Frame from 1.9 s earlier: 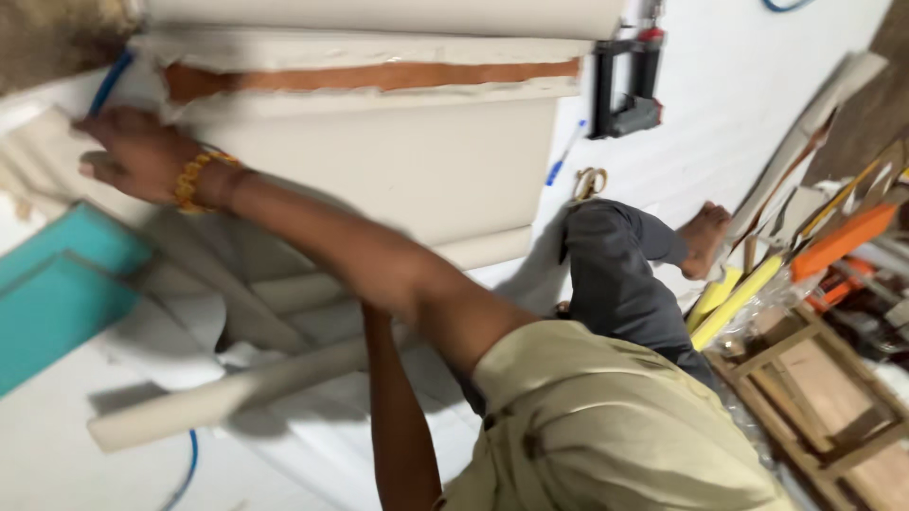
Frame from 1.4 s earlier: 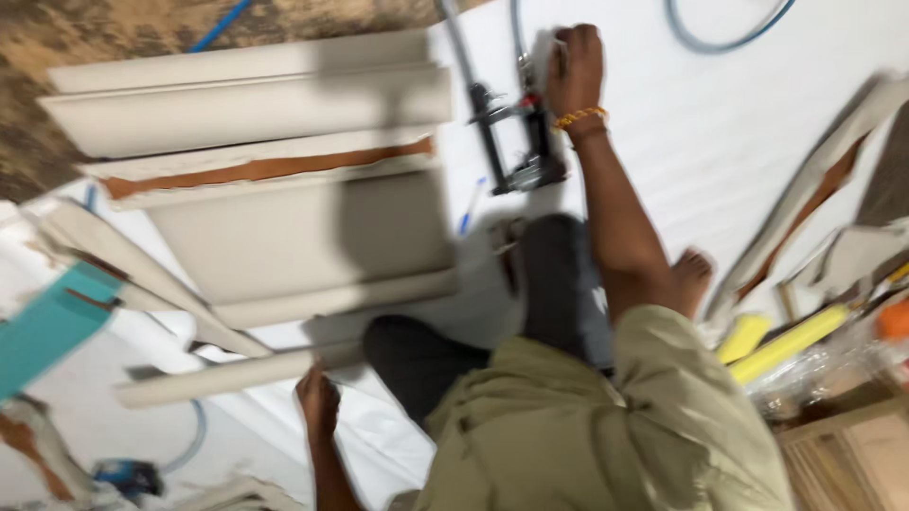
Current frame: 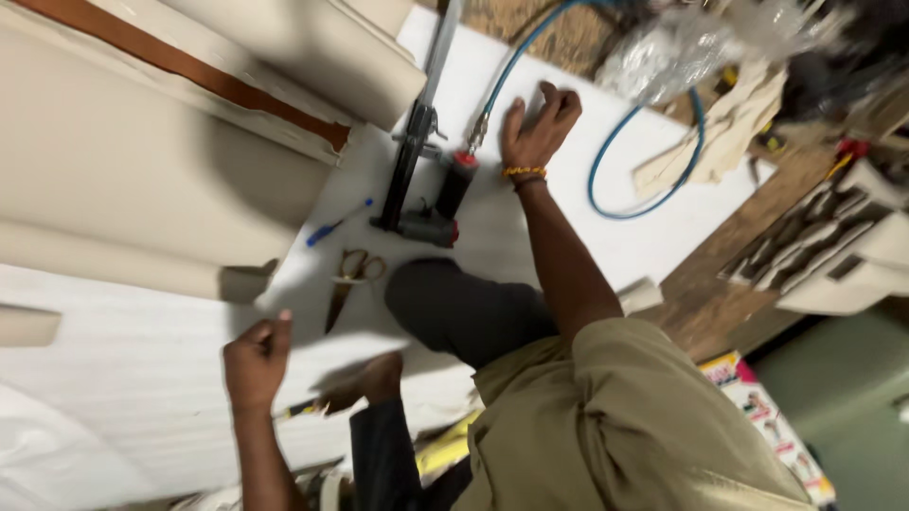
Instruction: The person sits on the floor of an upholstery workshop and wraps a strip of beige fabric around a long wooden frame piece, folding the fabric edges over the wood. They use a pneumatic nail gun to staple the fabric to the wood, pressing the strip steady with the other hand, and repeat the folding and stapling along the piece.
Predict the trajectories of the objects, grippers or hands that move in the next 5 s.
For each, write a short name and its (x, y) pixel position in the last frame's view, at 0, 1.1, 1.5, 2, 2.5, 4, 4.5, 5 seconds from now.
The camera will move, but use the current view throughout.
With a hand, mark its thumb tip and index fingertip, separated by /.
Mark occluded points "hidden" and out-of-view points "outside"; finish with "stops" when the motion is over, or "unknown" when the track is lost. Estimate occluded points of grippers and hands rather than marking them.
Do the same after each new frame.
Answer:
long wooden piece wrapped in beige fabric: (639, 295) (639, 295) (639, 295) (639, 295) (639, 295) (639, 295) (639, 295) (525, 308)
silver staple strip: hidden hidden (454, 364) (436, 277) (410, 181) (368, 171) stops
left hand: (286, 315)/(278, 340) (435, 450)/(457, 450) (419, 389)/(428, 364) (406, 305)/(404, 271) (360, 222)/(364, 157) (471, 333)/(450, 336) (554, 424)/(557, 418) (531, 332)/(532, 327)
right hand: (520, 100)/(543, 84) (515, 88)/(511, 72) (484, 285)/(477, 287) (430, 271)/(406, 262) (397, 190)/(384, 189) (361, 90)/(343, 90) (376, 274)/(370, 278) (425, 323)/(417, 319)

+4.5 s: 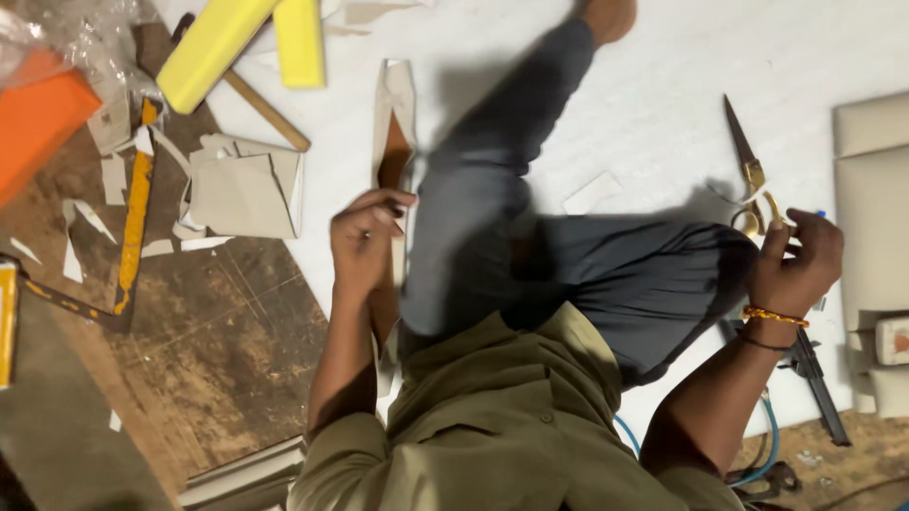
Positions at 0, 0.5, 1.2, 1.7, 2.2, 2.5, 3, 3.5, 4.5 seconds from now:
grey and red pneumatic nail gun: (801, 361) (801, 361) (801, 361) (801, 361) (801, 361) (801, 361) (801, 361) (795, 323) (885, 296)
long wooden piece wrapped in beige fabric: (393, 192) (400, 215) (326, 168) (555, 185) (614, 197) (630, 195) stops
silver staple strip: hidden hidden hidden (817, 308) (824, 313) (829, 316) (837, 322) (836, 333) (858, 377)
left hand: (407, 214)/(411, 226) (390, 209)/(382, 208) (341, 176)/(306, 134) (566, 170)/(554, 148) (627, 203)/(637, 157) (689, 357)/(700, 341) (728, 360)/(702, 352) (743, 333)/(712, 337) (767, 282)/(771, 274)
right hand: (782, 233)/(787, 226) (682, 207)/(689, 203) (713, 263)/(723, 254) (826, 312)/(831, 311) (822, 310)/(831, 298) (792, 289)/(801, 297) (820, 313)/(826, 329) (815, 322)/(826, 336) (883, 387)/(895, 372)

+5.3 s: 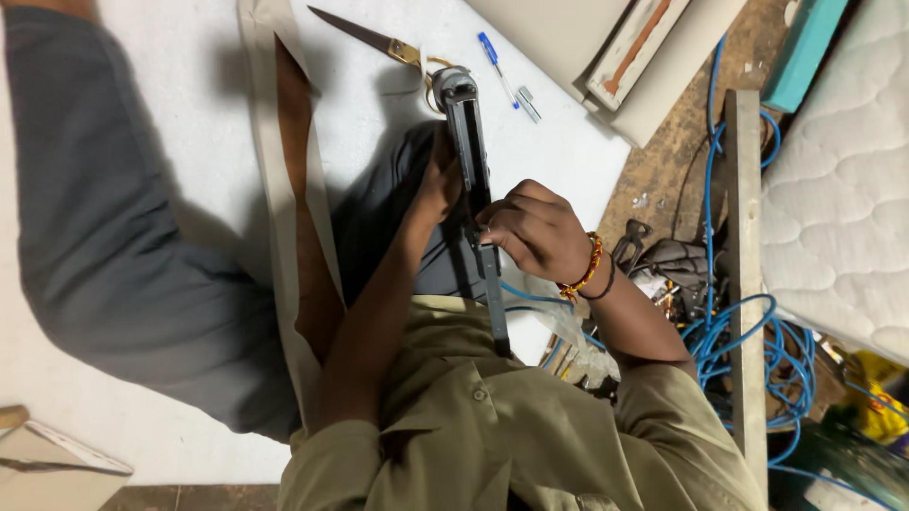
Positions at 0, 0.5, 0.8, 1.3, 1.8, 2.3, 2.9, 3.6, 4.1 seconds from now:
grey and red pneumatic nail gun: (467, 159) (474, 160) (478, 161) (476, 157) (475, 153) (471, 152) (484, 114) (464, 130) (492, 142)
silver staple strip: (483, 221) (484, 216) (485, 125) (480, 131) (480, 131) (473, 124) (470, 107) (466, 86) hidden
left hand: (472, 149)/(469, 125) (474, 162)/(468, 128) (479, 156)/(459, 123) (475, 154)/(462, 127) (475, 150)/(466, 128) (473, 148)/(460, 119) (469, 119)/(472, 115) (468, 127)/(457, 111) (482, 143)/(456, 116)
right hand: (485, 236)/(494, 226) (481, 229)/(495, 217) (490, 145)/(519, 121) (525, 195)/(518, 186) (487, 216)/(490, 205) (486, 207)/(508, 168) (491, 182)/(510, 138) (469, 154)/(501, 110) (503, 75)/(512, 65)

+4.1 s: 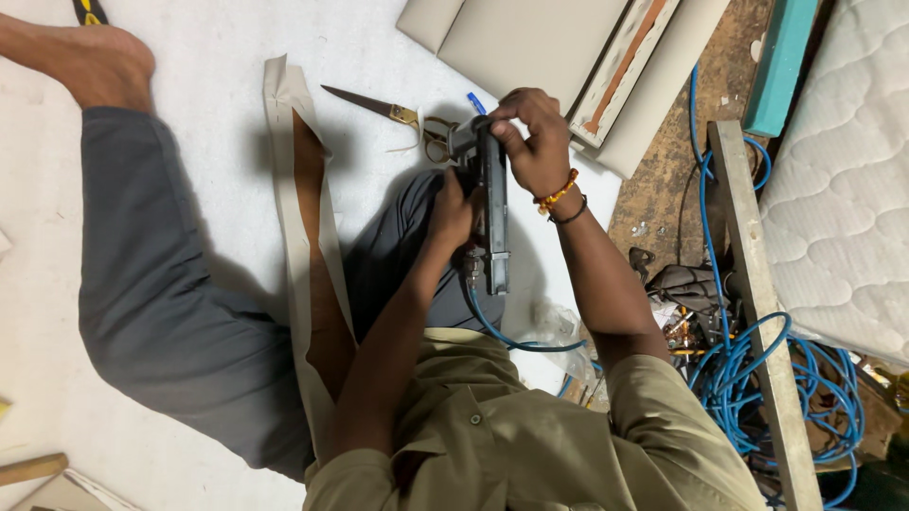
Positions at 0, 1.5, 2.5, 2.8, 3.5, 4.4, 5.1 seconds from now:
grey and red pneumatic nail gun: (486, 185) (524, 193) (522, 209) (522, 209) (522, 209) (522, 209) (535, 172)
long wooden piece wrapped in beige fabric: (313, 255) (315, 260) (299, 261) (295, 257) (294, 255) (303, 259) (309, 247)
left hand: (481, 188)/(457, 167) (291, 198)/(290, 187) (343, 220)/(284, 165) (346, 220)/(290, 162) (339, 221)/(297, 145) (333, 226)/(295, 152) (342, 211)/(303, 141)
right hand: (489, 127)/(497, 118) (512, 225)/(529, 212) (305, 123)/(307, 154) (320, 132)/(311, 160) (323, 140)/(312, 163) (418, 156)/(423, 145) (534, 194)/(542, 185)

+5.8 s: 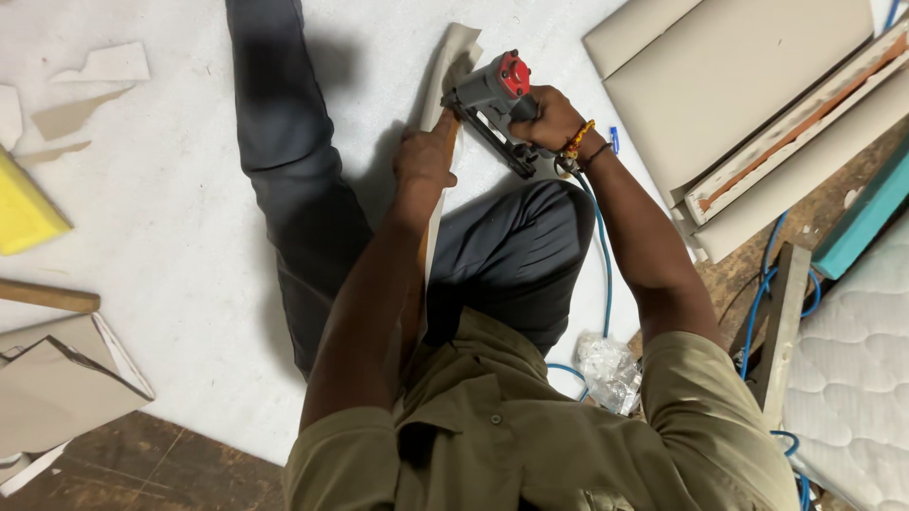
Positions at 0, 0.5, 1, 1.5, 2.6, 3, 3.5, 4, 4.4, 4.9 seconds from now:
grey and red pneumatic nail gun: (494, 105) (509, 103) (493, 117) (558, 21) (544, 69) stops
long wooden piece wrapped in beige fabric: (429, 206) (431, 205) (432, 209) (427, 207) (424, 230) (424, 237) (422, 239) (421, 236) (423, 245) (425, 234)
left hand: (452, 186)/(443, 105) (450, 184)/(445, 106) (450, 186)/(445, 110) (464, 177)/(440, 96) (452, 204)/(426, 129) (455, 210)/(429, 136) (451, 213)/(439, 126) (453, 213)/(451, 122) (446, 201)/(453, 140) (447, 207)/(438, 133)
right hand: (514, 130)/(511, 116) (525, 129)/(526, 114) (511, 143)/(506, 119) (542, 53)/(563, 15) (465, 108)/(454, 140) (469, 120)/(447, 146) (472, 133)/(449, 153) (471, 136)/(446, 148) (456, 133)/(442, 152) unknown

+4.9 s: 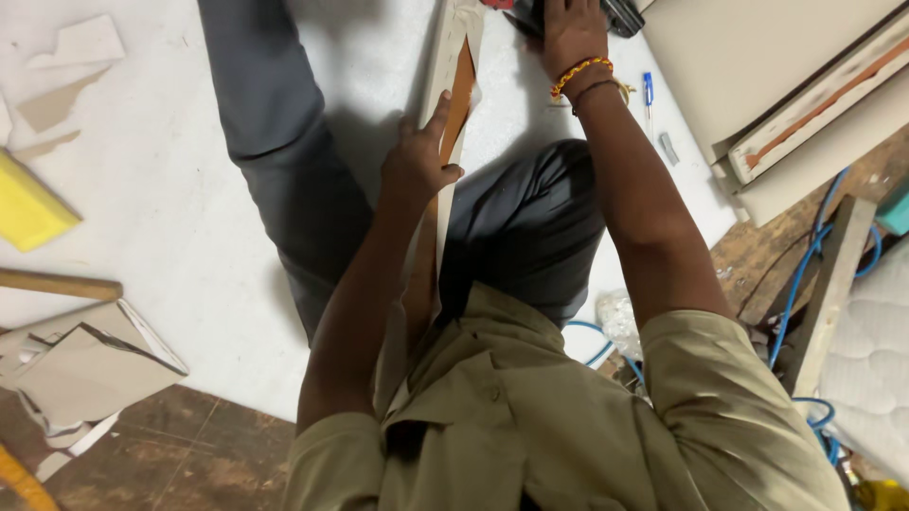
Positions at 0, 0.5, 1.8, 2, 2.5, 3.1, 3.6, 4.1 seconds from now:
grey and red pneumatic nail gun: (556, 26) (554, 27) (459, 108) (475, 68) (508, 9) (546, 62) stops
long wooden piece wrapped in beige fabric: (436, 206) (440, 205) (437, 210) (440, 203) (440, 206) (436, 215) (430, 220) (428, 223)
left hand: (458, 175)/(445, 92) (465, 173)/(450, 95) (463, 167)/(448, 96) (469, 160)/(432, 85) (449, 196)/(425, 128) (447, 190)/(409, 119) (445, 201)/(420, 118) (446, 206)/(416, 112)

